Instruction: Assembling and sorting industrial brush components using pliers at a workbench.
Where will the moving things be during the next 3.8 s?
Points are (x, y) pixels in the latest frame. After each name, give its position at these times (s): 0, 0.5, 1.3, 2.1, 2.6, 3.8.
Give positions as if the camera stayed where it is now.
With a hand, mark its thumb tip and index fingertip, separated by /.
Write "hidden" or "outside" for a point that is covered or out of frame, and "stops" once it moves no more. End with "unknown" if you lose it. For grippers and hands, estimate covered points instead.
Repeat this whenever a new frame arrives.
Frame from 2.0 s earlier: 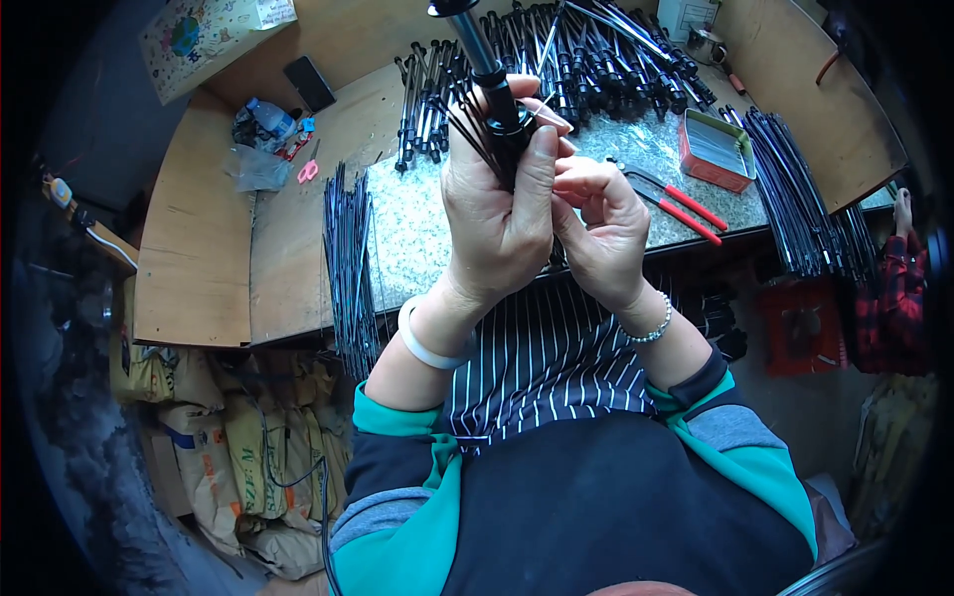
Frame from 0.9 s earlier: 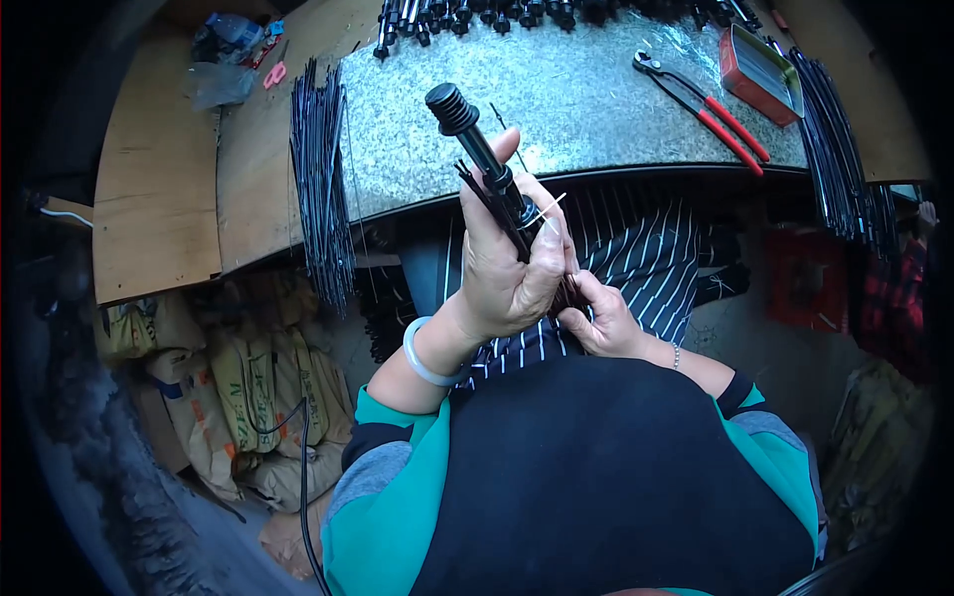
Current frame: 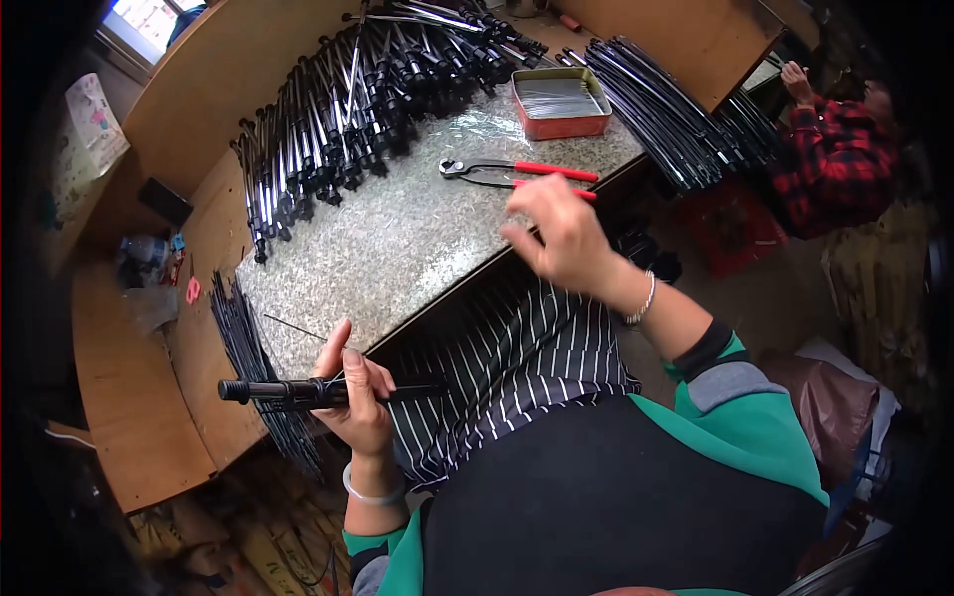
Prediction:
black umbrella shaft with ribs: (325, 393) (327, 332) (345, 344) (346, 347) (371, 331) (495, 267)
red-handled pliers: (511, 174) (474, 252) (473, 363) (452, 343) (467, 318) (474, 172)
left hand: (353, 350)/(350, 316) (361, 316)/(358, 284) (380, 330)/(376, 292) (387, 333)/(385, 296) (396, 328)/(397, 292) (602, 401)/(642, 366)
right hand: (507, 234)/(517, 221) (523, 271)/(502, 250) (526, 336)/(496, 313) (527, 375)/(481, 354) (515, 333)/(512, 316) (521, 259)/(468, 262)

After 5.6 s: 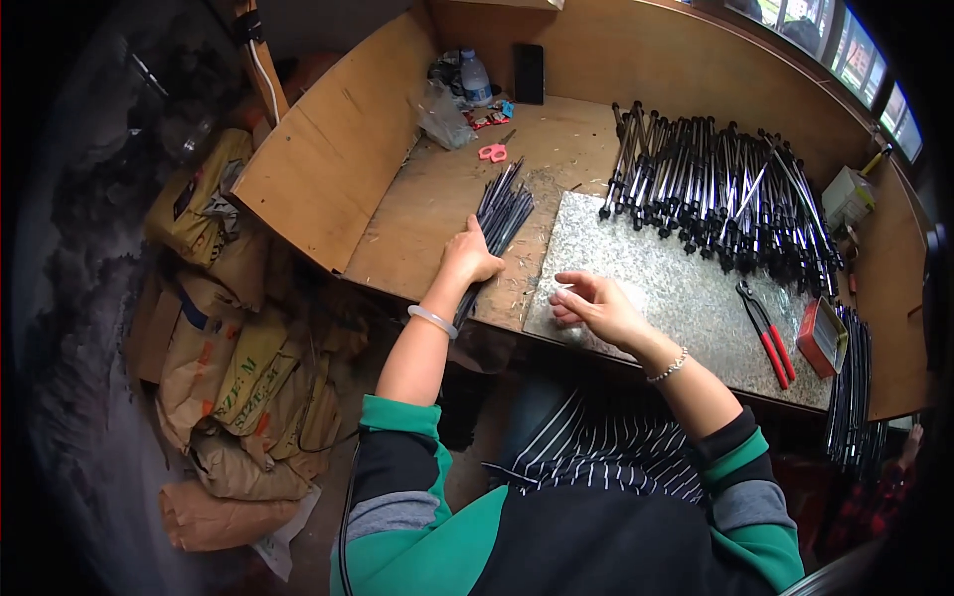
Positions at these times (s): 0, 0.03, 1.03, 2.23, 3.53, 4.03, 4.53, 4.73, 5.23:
bundle of thin black ribs: (493, 231) (495, 231) (495, 159) (522, 249) stops
left hand: (494, 263)/(469, 225) (494, 264)/(469, 225) (535, 225)/(478, 164) (534, 259)/(496, 238) (488, 205)/(460, 200) (489, 132)/(480, 124) (506, 121)/(489, 119) (500, 119)/(488, 119) (477, 109)/(476, 109)
right hand: (558, 296)/(554, 282) (550, 288)/(547, 277) (471, 202)/(484, 172) (706, 320)/(712, 309) (704, 347)/(707, 335) (684, 339)/(684, 335) (684, 346)/(685, 343) (684, 346)/(686, 344) (678, 340)/(680, 339)

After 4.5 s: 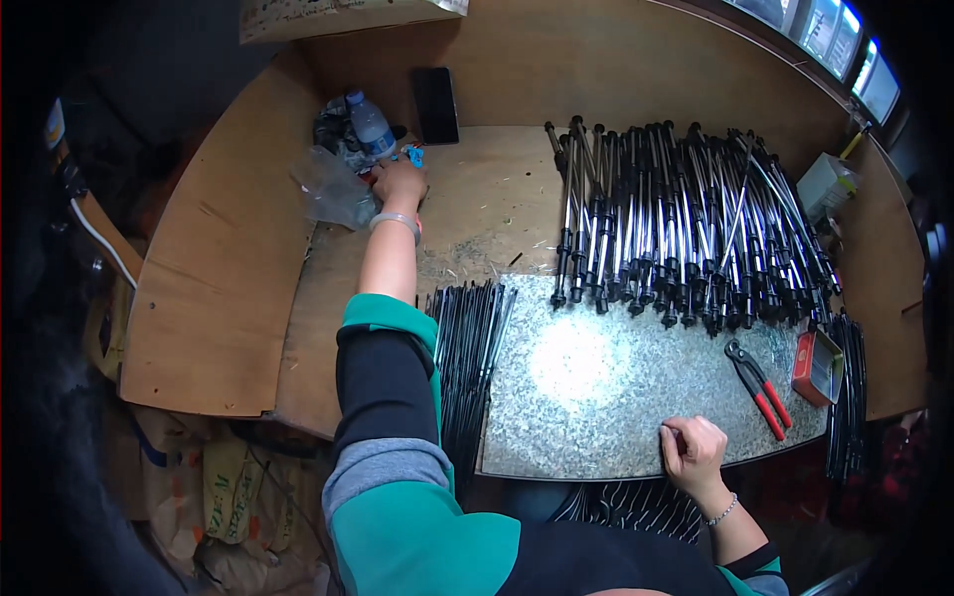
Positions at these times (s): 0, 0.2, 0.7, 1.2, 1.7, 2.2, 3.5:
small red snack packet: hidden hidden hidden (723, 476) (844, 501) (912, 409) hidden
small red snack packet: hidden hidden hidden (700, 461) (750, 521) (737, 523) (735, 523)
left hand: (420, 166)/(400, 167) (412, 165)/(400, 166) (380, 164)/(381, 162) (699, 470)/(706, 464) (754, 524)/(757, 515) (739, 526)/(744, 515) (726, 523)/(733, 521)
right hand: (669, 430)/(670, 429) (670, 430)/(671, 429) (662, 426)/(664, 426) (713, 484)/(710, 460) (844, 498)/(837, 498) (907, 408)/(901, 408) (735, 527)/(736, 528)

